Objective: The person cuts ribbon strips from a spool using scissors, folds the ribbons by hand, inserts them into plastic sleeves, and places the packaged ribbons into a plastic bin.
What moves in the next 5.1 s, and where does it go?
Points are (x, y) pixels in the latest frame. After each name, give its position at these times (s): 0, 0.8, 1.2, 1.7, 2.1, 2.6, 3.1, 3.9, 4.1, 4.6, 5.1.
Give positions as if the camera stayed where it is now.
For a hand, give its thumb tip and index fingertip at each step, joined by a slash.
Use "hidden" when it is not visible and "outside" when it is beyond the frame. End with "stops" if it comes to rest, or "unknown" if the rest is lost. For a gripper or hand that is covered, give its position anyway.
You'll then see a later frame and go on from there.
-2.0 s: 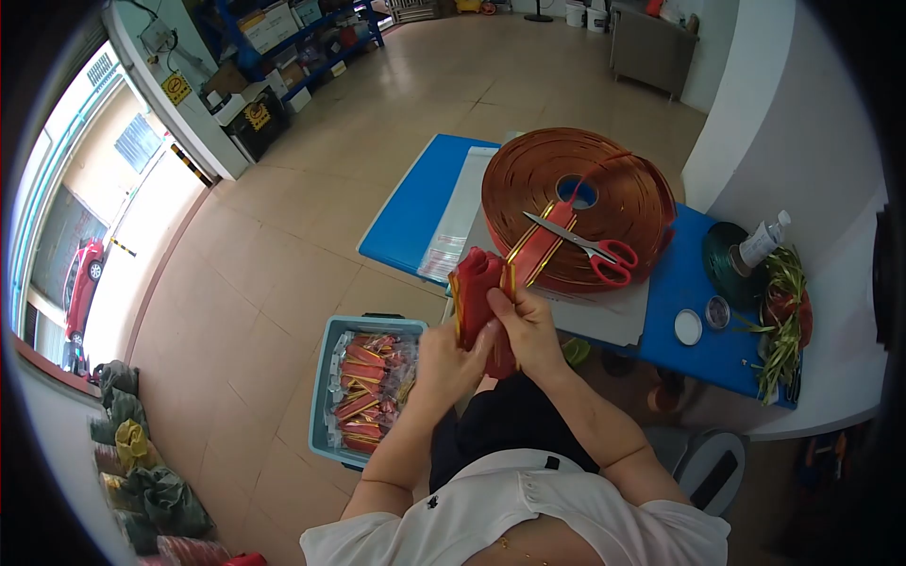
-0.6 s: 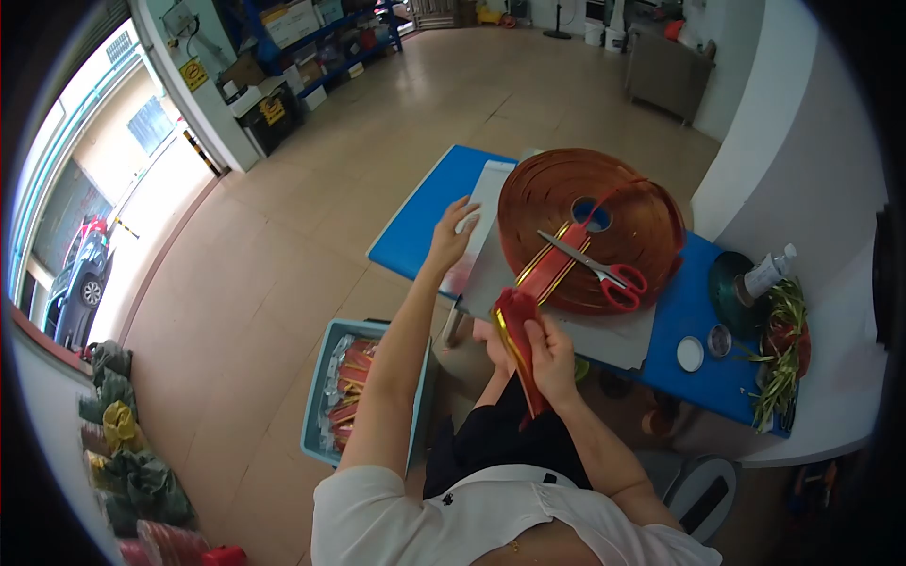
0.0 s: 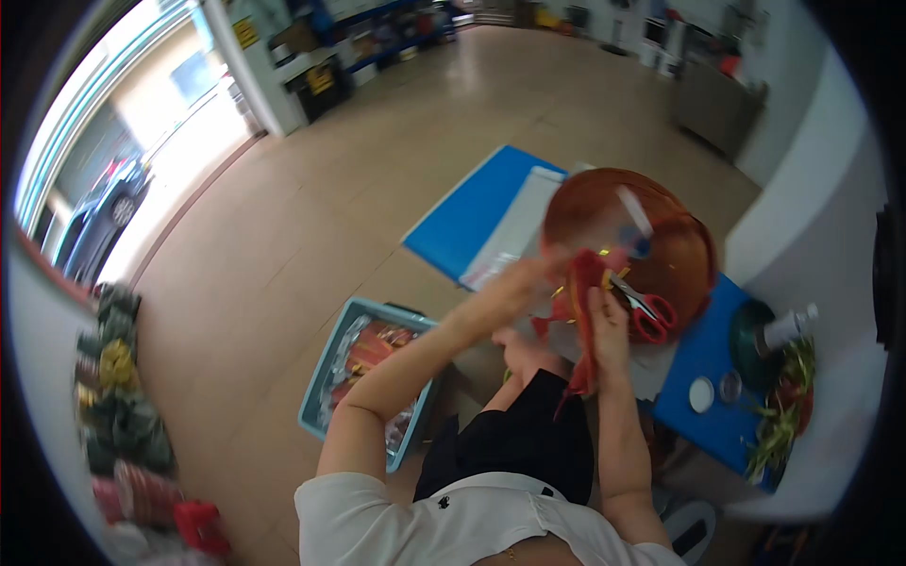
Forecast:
red gold-edged ribbon strip: (585, 318) (570, 381) (574, 394) (566, 384) (557, 388) (542, 349) (519, 326) (490, 331) (495, 336) (486, 319) (479, 311)
clear plastic sleeve: (595, 238) (538, 289) (544, 343) (563, 316) (547, 329) (516, 287) (499, 274) (438, 311) (434, 319) (450, 297) (455, 292)
left hand: (553, 306)/(558, 257) (536, 284)/(553, 285) (552, 324)/(560, 322) (551, 343)/(558, 343) (555, 326)/(562, 326) (541, 312)/(560, 312) (513, 291)/(529, 288) (492, 310)/(512, 284) (511, 325)/(527, 293) (505, 315)/(521, 281) (519, 321)/(540, 303)
right hand: (591, 291)/(579, 291) (579, 359)/(574, 368) (580, 365)/(579, 375) (581, 359)/(602, 325) (564, 357)/(593, 315) (559, 363)/(550, 362) (579, 382)/(568, 371) (571, 358)/(569, 339) (563, 356)/(556, 341) (546, 357)/(540, 351) (538, 356)/(530, 355)

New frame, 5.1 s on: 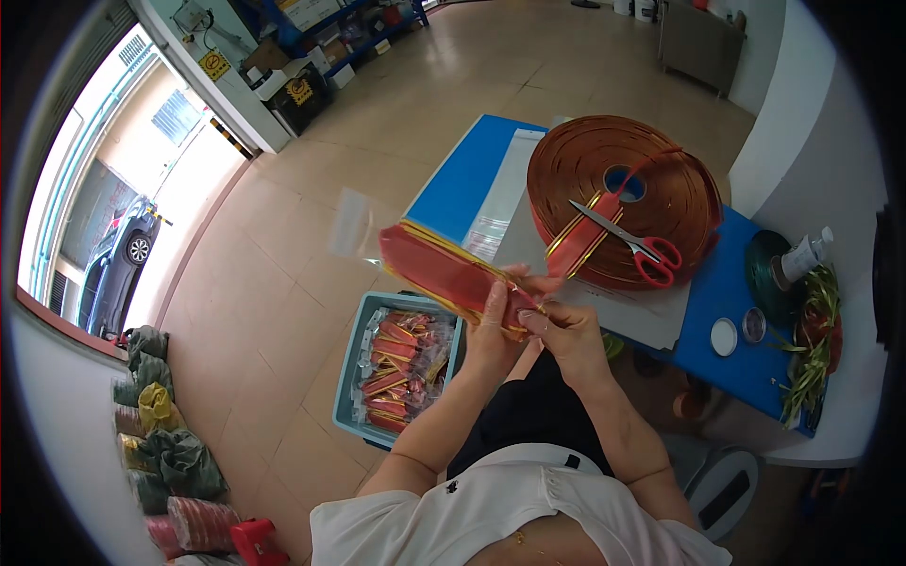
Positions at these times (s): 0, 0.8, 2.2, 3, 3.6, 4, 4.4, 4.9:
red-handled scissors: (631, 241) (631, 241) (642, 239) (684, 303) (704, 322) (681, 272) (675, 299) (679, 286)
red gold-edged ribbon strip: (456, 279) (428, 274) hidden hidden hidden hidden hidden hidden
red gold-edged ribbon strip: hidden hidden (587, 236) (456, 343) (478, 256) (566, 343) (604, 331) (595, 328)
left hand: (496, 283)/(519, 262) (471, 276)/(499, 260) (575, 259)/(559, 231) (447, 278)/(422, 233) (520, 122)/(515, 124) (490, 381)/(493, 371) (556, 320)/(562, 301) (570, 300)/(586, 328)
right hand: (524, 316)/(517, 316) (546, 303)/(546, 300) (654, 260)/(659, 239) (653, 328)/(664, 294) (674, 326)/(681, 315) (648, 275)/(662, 275) (628, 317)/(645, 298) (626, 309)/(644, 288)

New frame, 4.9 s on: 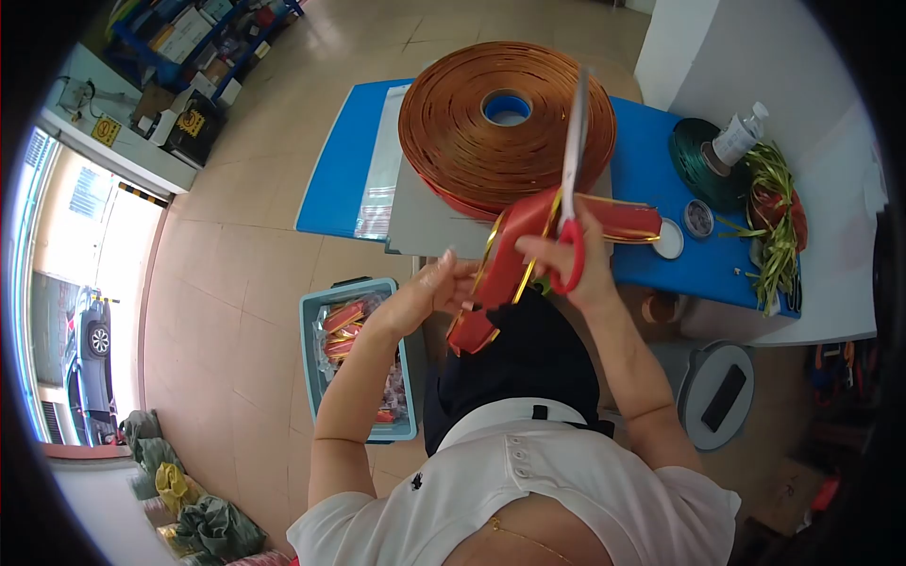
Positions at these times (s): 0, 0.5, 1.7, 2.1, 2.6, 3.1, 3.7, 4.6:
red-handled scissors: (569, 205) (553, 341) (529, 149) stops
red gold-edged ribbon strip: (495, 276) (450, 319) (222, 280) (286, 238) (268, 236) (195, 257) (167, 202) (173, 195)
left hand: (459, 253)/(492, 276) (467, 284)/(472, 285) (163, 243)/(190, 238) (249, 266)/(260, 248) (295, 254)/(337, 265) (176, 212)/(208, 196) (155, 196)/(181, 159) (158, 192)/(187, 147)
right hand: (522, 246)/(539, 216) (557, 376)/(542, 354) (365, 250)/(333, 220) (268, 249)/(258, 231) (293, 197)/(279, 187) (315, 354)/(325, 350) (349, 350)/(335, 320) (354, 333)/(334, 300)

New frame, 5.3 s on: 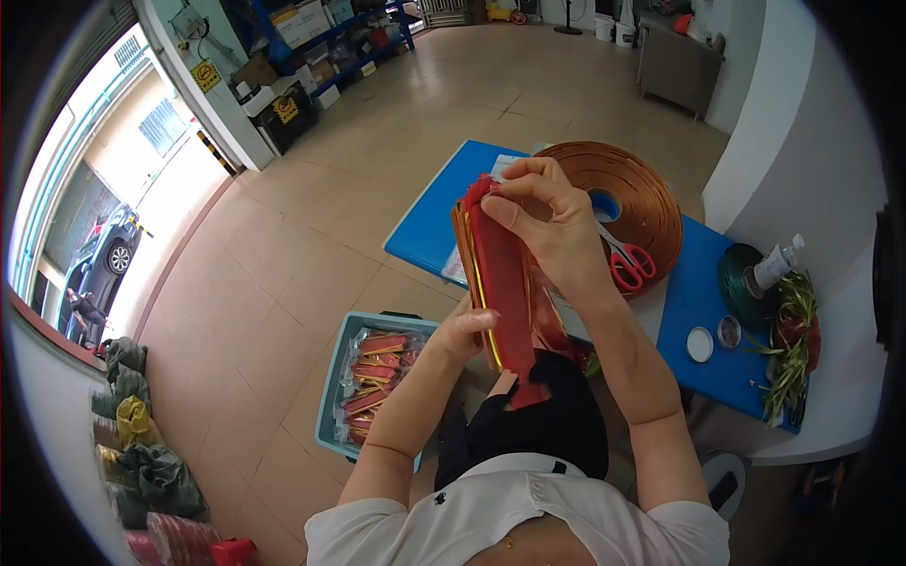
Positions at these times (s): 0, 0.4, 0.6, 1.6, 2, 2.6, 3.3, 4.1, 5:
red gold-edged ribbon strip: (498, 283) (509, 299) (519, 340) (546, 325) (543, 331) (560, 343) (542, 316) (538, 364) (534, 359)
clear plastic sleeve: hidden hidden hidden (506, 214) (506, 214) (493, 213) (498, 287) (492, 295) (486, 296)
left hand: (491, 311)/(526, 273) (503, 334)/(543, 324) (480, 294)/(562, 332) (537, 282)/(532, 259) (527, 280)/(524, 269) (482, 219)/(480, 209) (506, 310)/(515, 308) (471, 286)/(484, 290) (503, 308)/(502, 307)
right hand: (489, 208)/(493, 198) (513, 221)/(505, 210) (549, 247)/(544, 232) (539, 311)/(537, 307) (538, 313)/(538, 313) (564, 327)/(555, 327) (540, 291)/(532, 286) (534, 341)/(525, 345) (526, 333)/(523, 325)

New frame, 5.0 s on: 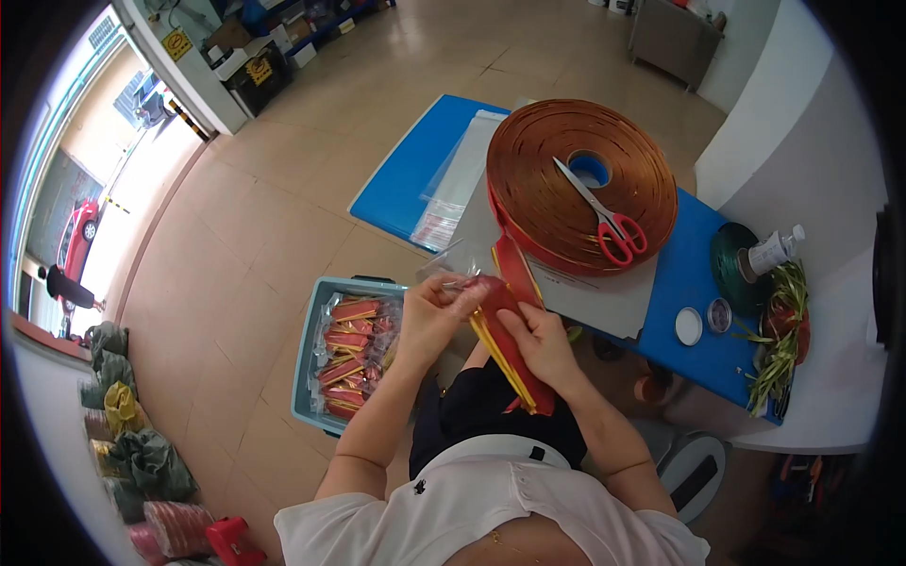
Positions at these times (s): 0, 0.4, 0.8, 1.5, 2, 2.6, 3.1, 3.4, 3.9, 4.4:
red gold-edged ribbon strip: (510, 344) (510, 351) (495, 331) (458, 303) (448, 296) (417, 289) (405, 289) (395, 289) (360, 292) (338, 316)
clear plastic sleeve: (453, 275) (452, 280) (452, 266) (424, 240) (421, 247) (363, 269) (350, 268) (354, 278) (340, 289) (328, 316)
left hand: (474, 286)/(474, 283) (480, 298)/(478, 279) (483, 285)/(479, 273) (443, 260)/(468, 256) (410, 244)/(434, 228) (428, 282)/(435, 240) (408, 272)/(427, 254) (424, 280)/(447, 277) (393, 282)/(416, 265) (342, 318)/(358, 315)
right hand: (500, 314)/(497, 304) (491, 322)/(485, 315) (490, 317)/(486, 312) (496, 340)/(482, 333) (497, 339)/(499, 334) (484, 317)/(483, 303) (474, 320)/(476, 311) (463, 318)/(464, 315) (472, 316)/(477, 309) (487, 332)/(487, 322)

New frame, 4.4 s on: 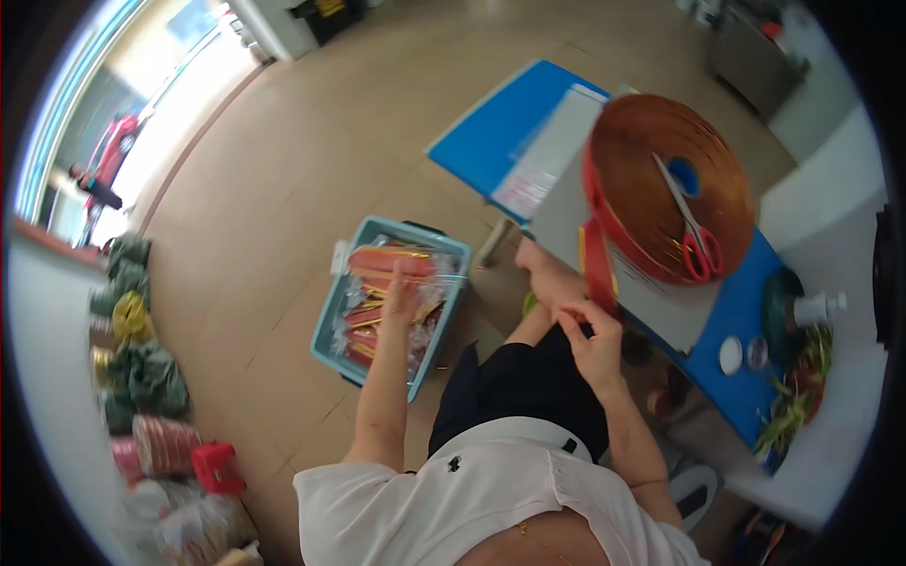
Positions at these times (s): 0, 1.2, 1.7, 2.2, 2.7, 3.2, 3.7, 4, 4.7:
red-handled scissors: (691, 224) (780, 354) (727, 353) (683, 380) (634, 366) (544, 357) (547, 349) (652, 298) (733, 240)
red gold-edged ribbon strip: (599, 266) (447, 344) (470, 294) (457, 301) (463, 313) (466, 334) (469, 333) (467, 317) (562, 231)
left hand: (397, 264)/(414, 264) (290, 366)/(298, 365) (563, 187)/(549, 149) (517, 171)/(504, 158) (491, 214)/(503, 227) (487, 324)/(487, 315) (490, 339)/(491, 318) (488, 303)/(485, 284) (475, 197)/(500, 135)
right hand: (568, 315)/(570, 305) (774, 341)/(771, 333) (692, 358)/(708, 340) (650, 387)/(664, 369) (597, 386)/(615, 360) (534, 386)/(527, 369) (530, 374)/(526, 366) (626, 304)/(641, 275) (594, 286)/(590, 277)

